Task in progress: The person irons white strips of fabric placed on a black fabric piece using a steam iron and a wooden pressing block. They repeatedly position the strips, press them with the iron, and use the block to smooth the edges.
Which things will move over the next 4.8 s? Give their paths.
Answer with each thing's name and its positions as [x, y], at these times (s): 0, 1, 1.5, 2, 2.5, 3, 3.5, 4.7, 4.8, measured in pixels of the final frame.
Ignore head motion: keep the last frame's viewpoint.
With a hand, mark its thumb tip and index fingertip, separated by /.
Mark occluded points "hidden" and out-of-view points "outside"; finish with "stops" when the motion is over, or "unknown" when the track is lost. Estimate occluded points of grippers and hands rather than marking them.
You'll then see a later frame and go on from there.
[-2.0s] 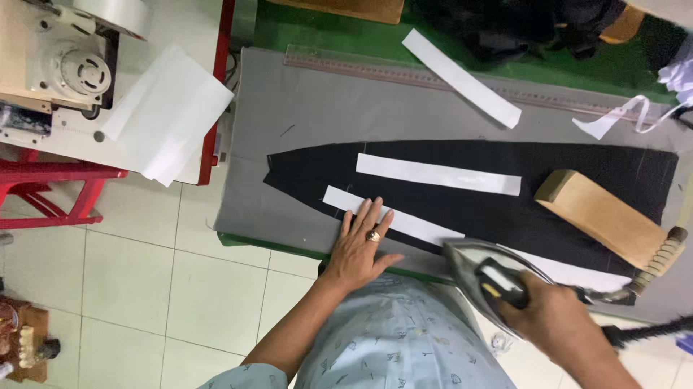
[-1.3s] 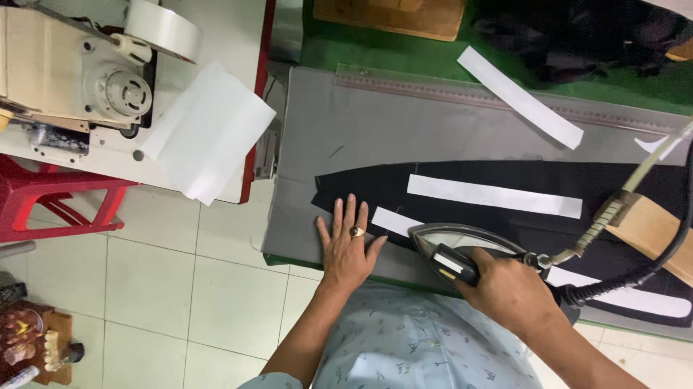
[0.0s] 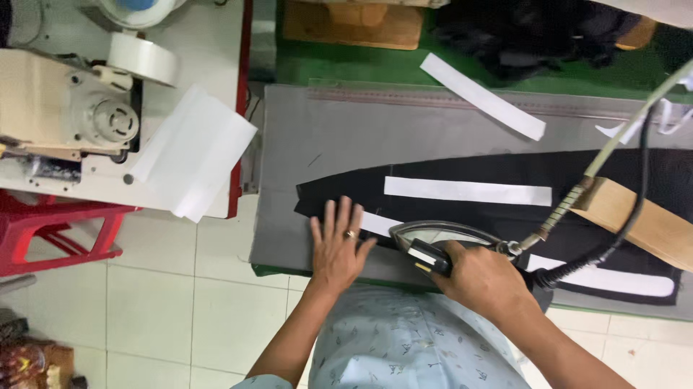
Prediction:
steam iron: [460, 257] [466, 258] [464, 259] [466, 259] [462, 258] [461, 257] [497, 278] [393, 228] [394, 228]
left hand: [375, 240]/[359, 205] [391, 251]/[382, 215] [392, 253]/[384, 216] [393, 253]/[383, 216] [391, 254]/[381, 216] [391, 255]/[380, 216] [391, 259]/[378, 217] [324, 222]/[317, 191] [325, 222]/[317, 191]
right hand: [437, 273]/[452, 259] [439, 275]/[449, 259] [438, 277]/[449, 260] [438, 276]/[450, 260] [440, 277]/[449, 262] [438, 275]/[446, 256] [476, 289]/[498, 287] [373, 234]/[374, 229] [373, 233]/[375, 230]

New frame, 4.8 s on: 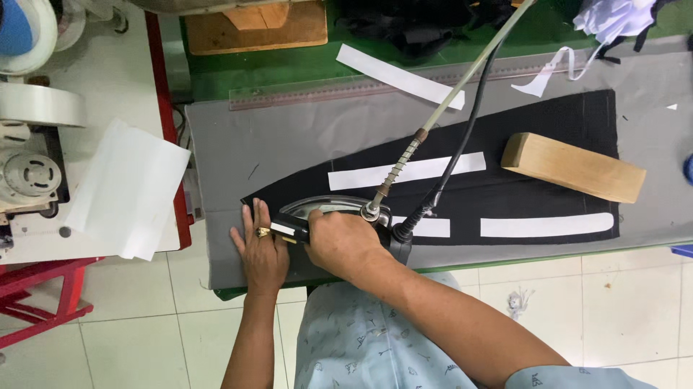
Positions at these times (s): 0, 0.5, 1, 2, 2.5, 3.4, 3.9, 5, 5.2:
right hand: [320, 233]/[323, 229] [319, 232]/[322, 228] [317, 235]/[321, 227] [315, 241]/[321, 227] stops

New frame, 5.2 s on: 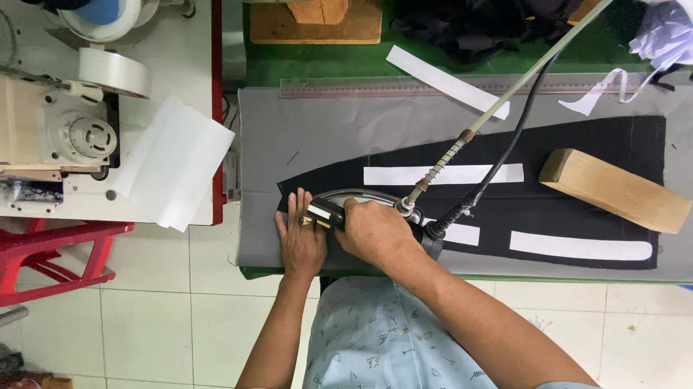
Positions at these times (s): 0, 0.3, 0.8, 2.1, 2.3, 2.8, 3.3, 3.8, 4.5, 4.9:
steam iron: [371, 218] [371, 218] [372, 218] [433, 238] stops
left hand: [317, 225]/[308, 194] [317, 224]/[308, 193] [318, 224]/[308, 194] [317, 228]/[304, 194] [317, 228]/[305, 195] [337, 243]/[331, 216] [337, 240]/[336, 220] [365, 238]/[348, 204] stops
right hand: [345, 232]/[355, 219] [344, 232]/[354, 217] [342, 233]/[353, 218] [414, 260]/[422, 237] [415, 262]/[427, 237] [414, 258]/[426, 234] [412, 257]/[425, 240] stops

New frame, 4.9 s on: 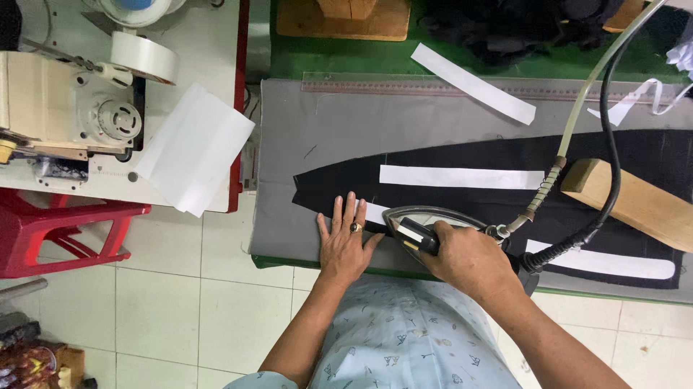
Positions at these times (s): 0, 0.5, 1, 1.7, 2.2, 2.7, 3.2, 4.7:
steam iron: [449, 240] [450, 240] [450, 240] [451, 241] [453, 241] [480, 251] [519, 261] [528, 269]
wooden pressing block: [632, 203] [632, 203] [632, 203] [632, 203] [632, 203] [632, 203] [632, 203] [376, 215]
left hand: [381, 235]/[364, 201] [381, 235]/[363, 201] [381, 235]/[363, 200] [381, 234]/[364, 200] [383, 234]/[366, 199] [388, 235]/[372, 201] [509, 187]/[508, 165] [381, 239]/[404, 203]
right hand: [428, 255]/[440, 241] [426, 255]/[440, 239] [426, 256]/[440, 241] [427, 255]/[440, 239] [425, 257]/[439, 243] [463, 273]/[466, 253] [490, 277]/[500, 258] [509, 285]/[515, 267]

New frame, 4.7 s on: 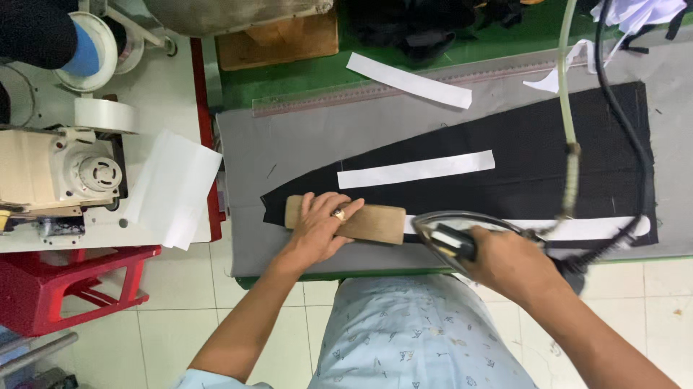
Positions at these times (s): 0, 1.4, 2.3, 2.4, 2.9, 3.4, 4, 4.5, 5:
steam iron: [485, 246] [341, 221] [358, 223] [380, 227] [471, 235] [477, 234] [558, 238] [564, 239] [567, 236]
wooden pressing block: [346, 219] [267, 203] [270, 201] [269, 200] [319, 225] [334, 225] [361, 225] [406, 229] [406, 228]
left hand: [350, 241]/[363, 203] [283, 214]/[254, 181] [283, 217]/[257, 182] [283, 217]/[258, 183] [329, 247]/[331, 206] [349, 249]/[350, 206] [381, 250]/[380, 207] [425, 253]/[425, 211] [427, 251]/[428, 210]
right hand: [468, 265]/[475, 247] [325, 232]/[332, 223] [336, 233]/[340, 227] [367, 238]/[372, 233] [453, 262]/[459, 246] [455, 253]/[456, 238] [533, 265]/[534, 242] [535, 265]/[550, 247] [542, 267]/[548, 247]

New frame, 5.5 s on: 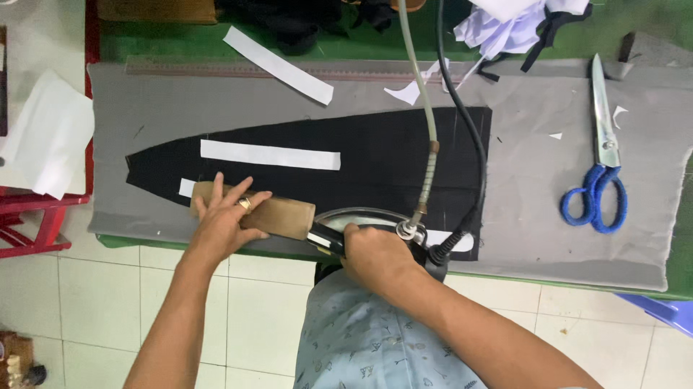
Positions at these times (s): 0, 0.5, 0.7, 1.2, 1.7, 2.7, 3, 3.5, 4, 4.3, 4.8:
steam iron: [374, 240] [456, 249] [455, 247] [488, 222] [564, 114] [568, 128] stops
wooden pressing block: [254, 211] [283, 219] [297, 221] [373, 233] [429, 236] [119, 112] [119, 103] stops
black fabric piece: [314, 182] [314, 182] [314, 182] [314, 182] [314, 182] [324, 188] [317, 187] [305, 194] [279, 221] [282, 215] [282, 215]
white fabric strip: [271, 156] [271, 156] [271, 156] [271, 156] [271, 156] [271, 156] [271, 156] [271, 156] [271, 156] [242, 194] [195, 114]
white fabric strip: [277, 68] [277, 68] [277, 68] [277, 68] [277, 68] [277, 68] [277, 68] [277, 68] [277, 68] [277, 68] [319, 139]
left hand: [263, 237]/[272, 196] [297, 244]/[303, 203] [311, 246]/[318, 204] [386, 261]/[393, 219] [442, 265]/[450, 221] [139, 125]/[116, 89] [137, 166]/[115, 169] [146, 190]/[142, 194] [144, 205]/[117, 201] [263, 206]/[260, 184] [218, 111]/[201, 91]
right hand: [352, 255]/[359, 243] [434, 275]/[436, 251] [430, 275]/[431, 251] [488, 228]/[503, 215] [569, 133]/[586, 150] [462, 217]/[492, 219] [463, 219]/[479, 236] [453, 237]/[454, 242] [439, 241]/[454, 253] [333, 103]/[348, 101] [373, 178]/[377, 171]

